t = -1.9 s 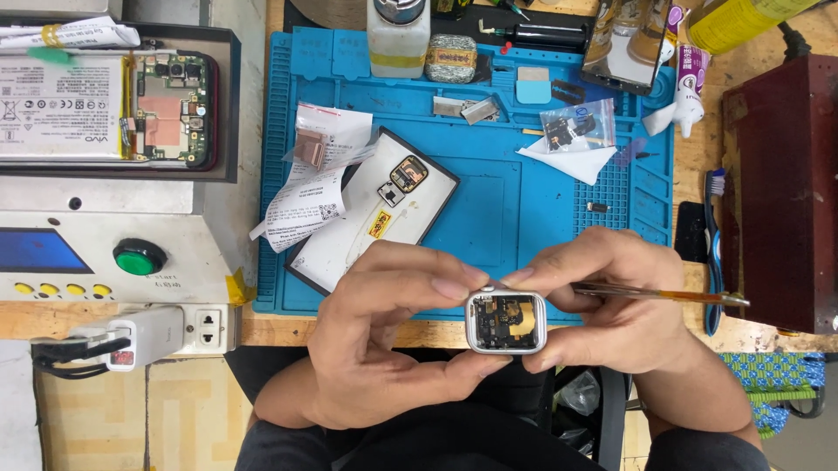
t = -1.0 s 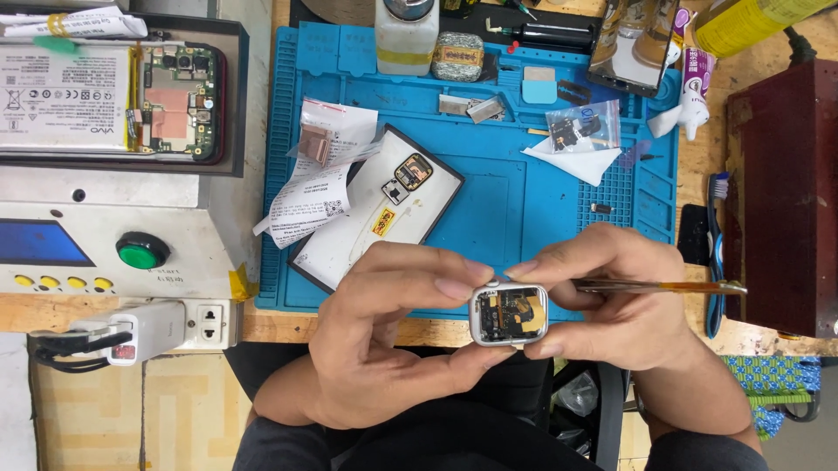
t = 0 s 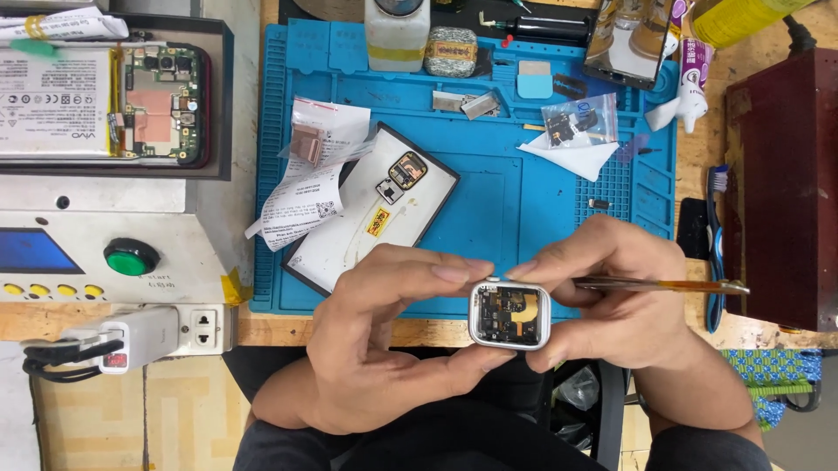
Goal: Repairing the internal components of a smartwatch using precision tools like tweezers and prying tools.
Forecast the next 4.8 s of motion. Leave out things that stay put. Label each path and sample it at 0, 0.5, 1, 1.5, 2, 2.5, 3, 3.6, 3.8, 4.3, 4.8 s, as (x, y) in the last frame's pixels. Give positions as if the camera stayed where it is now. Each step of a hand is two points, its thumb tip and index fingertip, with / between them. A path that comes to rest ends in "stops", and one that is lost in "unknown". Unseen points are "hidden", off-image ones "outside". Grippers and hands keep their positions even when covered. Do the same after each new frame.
open silver smartwatch case: (509, 315) (520, 315) (513, 309) (511, 305) (507, 304) (507, 309) (511, 312) (516, 314) (516, 315) (512, 315) (476, 273)
metal tweezers with amber tape: (655, 285) (664, 285) (656, 288) (640, 354) (650, 306) (635, 299) (639, 304) (646, 310) (646, 311) (637, 288) (664, 340)
left hand: (498, 357)/(450, 273) (503, 359)/(461, 268) (491, 351)/(454, 286) (494, 329)/(462, 313) (494, 350)/(450, 298) (498, 359)/(446, 290) (498, 362)/(451, 288) (500, 364)/(459, 291) (498, 365)/(463, 282) (513, 355)/(487, 276) (486, 318)/(439, 244)
right hand: (533, 357)/(531, 269) (538, 366)/(545, 272) (535, 352)/(535, 266) (536, 324)/(533, 279) (526, 335)/(521, 249) (534, 346)/(526, 257) (530, 355)/(528, 261) (534, 365)/(534, 267) (535, 367)/(535, 268) (541, 348)/(521, 263) (780, 402)/(637, 333)

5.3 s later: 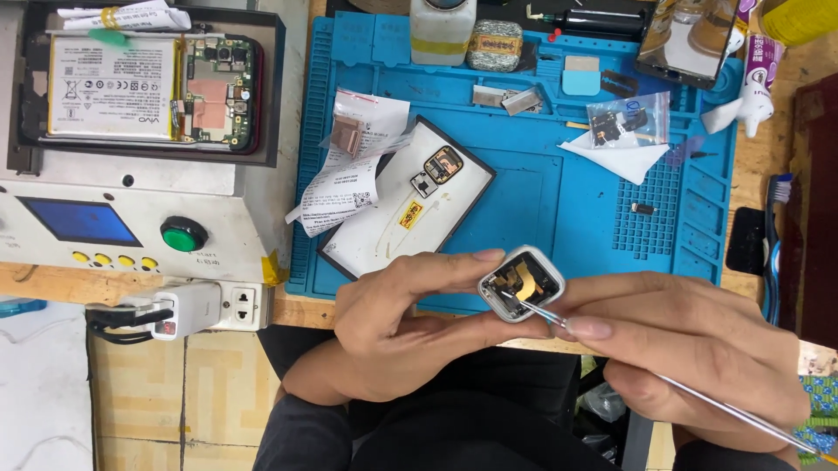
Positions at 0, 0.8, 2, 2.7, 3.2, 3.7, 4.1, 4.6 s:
open silver smartwatch case: (521, 284) (523, 284) (519, 279) (519, 276) (521, 273) (520, 268) (522, 268) (377, 208)
metal tweezers with amber tape: (668, 381) (669, 380) (652, 371) (652, 375) (654, 374) (648, 369) (651, 370) (654, 327)
left hand: (529, 332)/(483, 260) (543, 329)/(480, 266) (521, 337)/(485, 258) (523, 325)/(478, 250) (525, 323)/(481, 250) (520, 319)/(485, 244) (525, 320)/(487, 244) (407, 249)/(332, 191)
right hand: (608, 373)/(568, 319) (593, 372)/(556, 316) (574, 363)/(554, 316) (575, 364)/(551, 309) (573, 363)/(555, 309) (573, 362)/(554, 303) (582, 358)/(555, 306) (715, 353)/(661, 323)

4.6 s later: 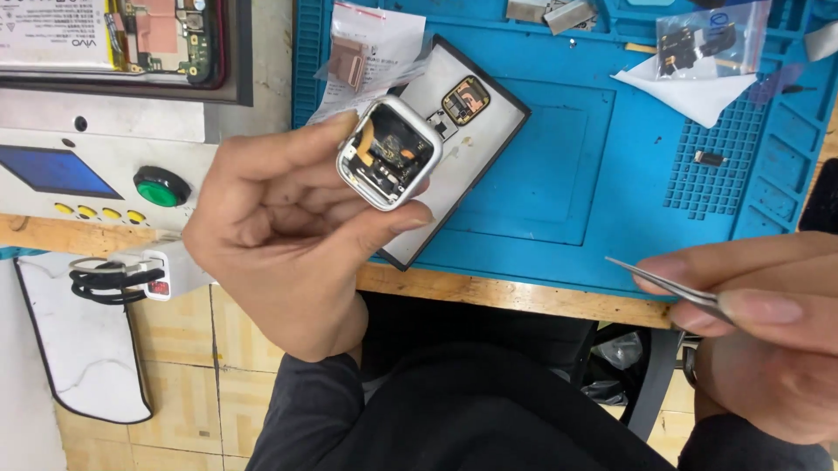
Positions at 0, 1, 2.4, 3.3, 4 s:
open silver smartwatch case: (389, 153) (363, 152) (359, 155) (358, 157) (369, 165)
metal tweezers with amber tape: (733, 310) (740, 319) (731, 310) (728, 303) (755, 300)
left hand: (427, 207)/(328, 129) (400, 203)/(301, 126) (400, 205)/(295, 129) (399, 208)/(292, 125) (404, 214)/(297, 135)
right hand: (820, 352)/(743, 306) (738, 361)/(746, 324) (813, 352)/(749, 308) (814, 351)/(752, 302) (788, 298)/(731, 262)

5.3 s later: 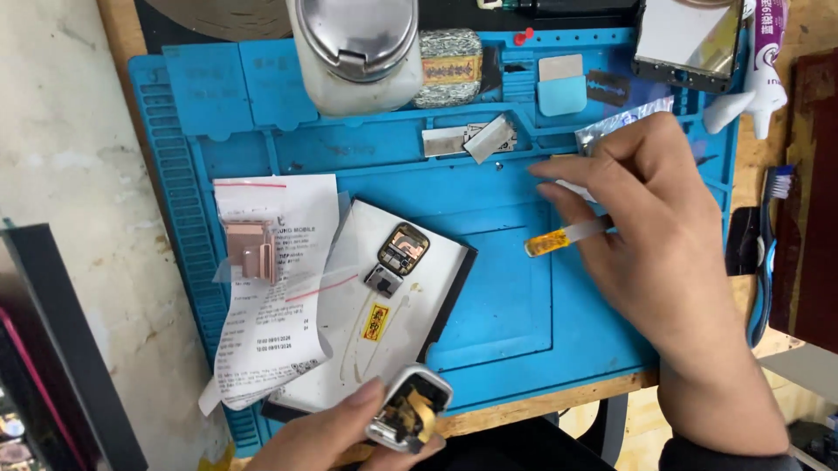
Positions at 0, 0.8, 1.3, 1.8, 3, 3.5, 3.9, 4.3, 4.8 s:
open silver smartwatch case: (410, 408) (426, 399) (418, 387) outside outside outside outside outside outside
metal tweezers with amber tape: (596, 226) (546, 194) (526, 194) outside outside outside outside outside outside
tiny dark watch part: (499, 166) (499, 166) (490, 165) (625, 381) (584, 455) hidden hidden hidden hidden
left hand: (362, 362)/(313, 296) (451, 373)/(430, 263) (414, 448)/(401, 347) outside/(466, 454) outside outside outside outside outside
right hand: (648, 153)/(618, 158) (535, 147)/(538, 139) (508, 185)/(510, 171) outside/(677, 459) outside outside outside outside outside

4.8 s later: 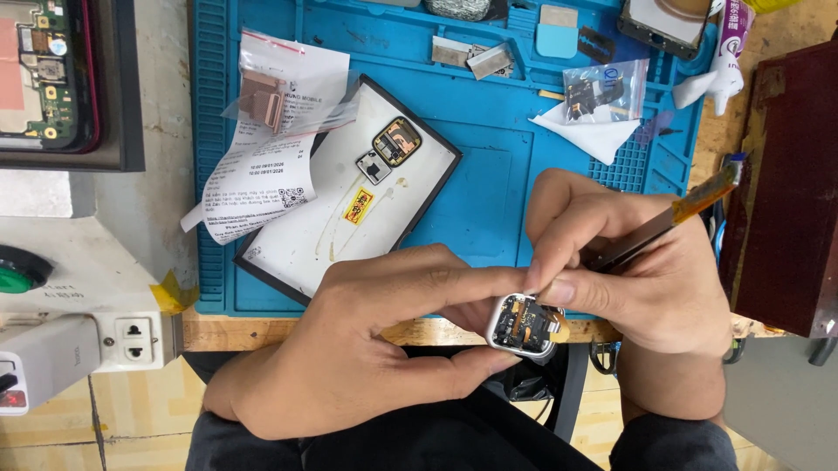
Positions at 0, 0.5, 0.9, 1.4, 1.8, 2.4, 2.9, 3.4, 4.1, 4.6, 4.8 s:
open silver smartwatch case: (524, 326) (527, 327) (525, 327) (527, 327) (534, 328) (585, 378) (587, 385) (588, 376) (596, 366) (607, 334) (612, 347)
metal tweezers with amber tape: (646, 233) (658, 242) (657, 246) (657, 248) (822, 191) (597, 168) (642, 121) (630, 146) (625, 141) (672, 130) (808, 194)
tiny dark watch part: hidden hidden hidden hidden (654, 233) (537, 181) hidden hidden hidden hidden hidden
left hand: (504, 360)/(525, 269) (502, 363)/(525, 269) (503, 361)/(521, 268) (504, 362)/(527, 270) (513, 352)/(551, 285) (566, 395)/(603, 361) (572, 403)/(604, 369) (575, 391)/(606, 361) (579, 384)/(612, 347) (588, 360)/(623, 299) (588, 381)/(610, 294)
right hand: (543, 287)/(533, 277) (541, 286)/(534, 277) (542, 290)/(535, 281) (542, 288)/(533, 280) (653, 222)/(658, 217) (545, 179)/(555, 165) (602, 145)/(607, 150) (615, 177)/(616, 178) (608, 177)/(610, 172) (634, 145)/(682, 168) (684, 209)/(640, 192)

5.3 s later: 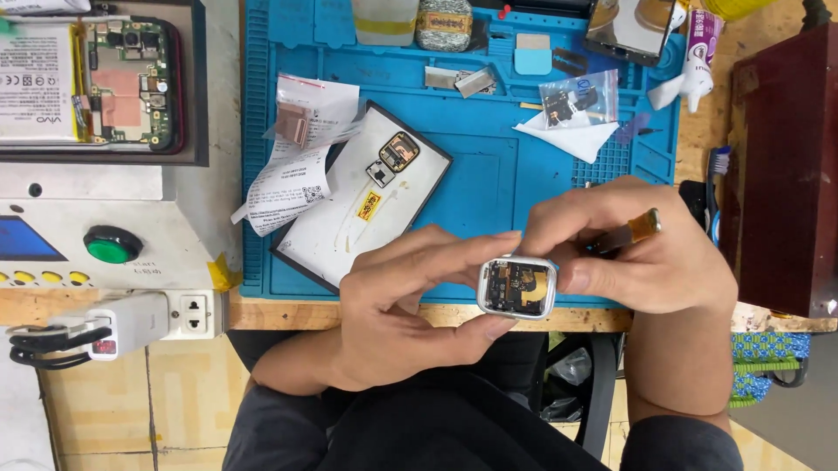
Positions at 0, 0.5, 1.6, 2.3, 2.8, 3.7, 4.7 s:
left hand: (509, 320)/(494, 239) (513, 327)/(506, 241) (514, 313)/(507, 253) (509, 314)/(507, 249) (513, 320)/(507, 237) (513, 323)/(504, 244) (510, 334)/(494, 243)
right hand: (565, 278)/(528, 241) (571, 294)/(533, 260) (567, 283)/(529, 256) (569, 287)/(532, 263) (571, 287)/(532, 262) (569, 291)/(530, 266) (558, 275)/(517, 264)

